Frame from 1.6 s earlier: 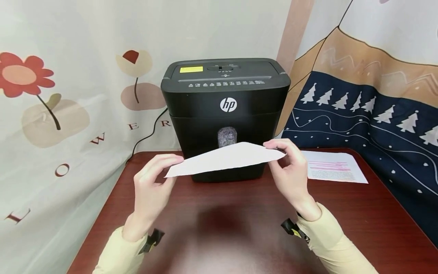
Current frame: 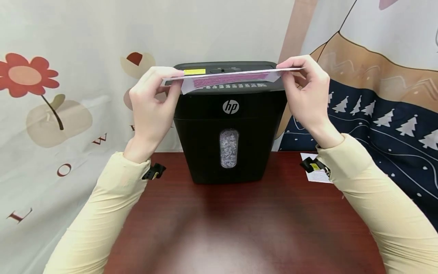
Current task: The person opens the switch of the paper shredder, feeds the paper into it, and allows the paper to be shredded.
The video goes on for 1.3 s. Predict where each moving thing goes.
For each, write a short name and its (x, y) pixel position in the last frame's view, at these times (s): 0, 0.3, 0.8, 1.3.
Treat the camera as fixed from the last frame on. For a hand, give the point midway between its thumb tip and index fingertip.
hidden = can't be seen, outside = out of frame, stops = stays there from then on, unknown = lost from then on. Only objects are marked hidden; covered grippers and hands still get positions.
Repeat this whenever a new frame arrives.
white paper sheet with pink lines: (231, 78) (233, 70) (233, 68) (229, 63)
left hand: (175, 76) (180, 63) (183, 69) (181, 68)
right hand: (277, 66) (279, 57) (272, 56) (266, 57)

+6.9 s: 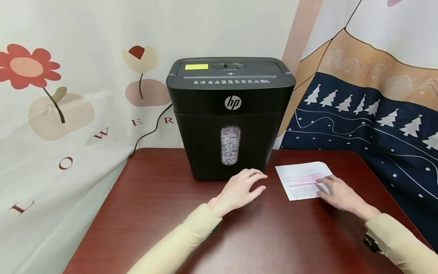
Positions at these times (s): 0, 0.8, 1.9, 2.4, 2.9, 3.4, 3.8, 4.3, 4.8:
white paper sheet with pink lines: (306, 180) (297, 185) (296, 188) (295, 186) (297, 186) (293, 190) (287, 193) (267, 188) (253, 175)
left hand: (260, 183) (276, 196) (269, 202) (271, 189) (270, 186) (259, 189) (249, 188) (231, 183) (213, 171)
right hand: (312, 190) (314, 199) (314, 207) (316, 202) (320, 193) (319, 189) (312, 193) (293, 193) (284, 177)

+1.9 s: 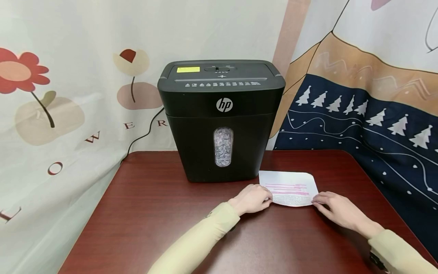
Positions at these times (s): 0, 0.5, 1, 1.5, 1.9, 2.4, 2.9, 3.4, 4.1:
white paper sheet with pink lines: (289, 188) (288, 186) (290, 186) (286, 190) (280, 193) (260, 189) (245, 176) (235, 149) (231, 94)
left hand: (263, 203) (265, 190) (264, 187) (252, 190) (242, 189) (225, 184) (206, 173) (189, 153) (169, 104)
right hand: (308, 206) (309, 202) (313, 193) (312, 189) (305, 193) (286, 193) (276, 178) (274, 150) (282, 86)

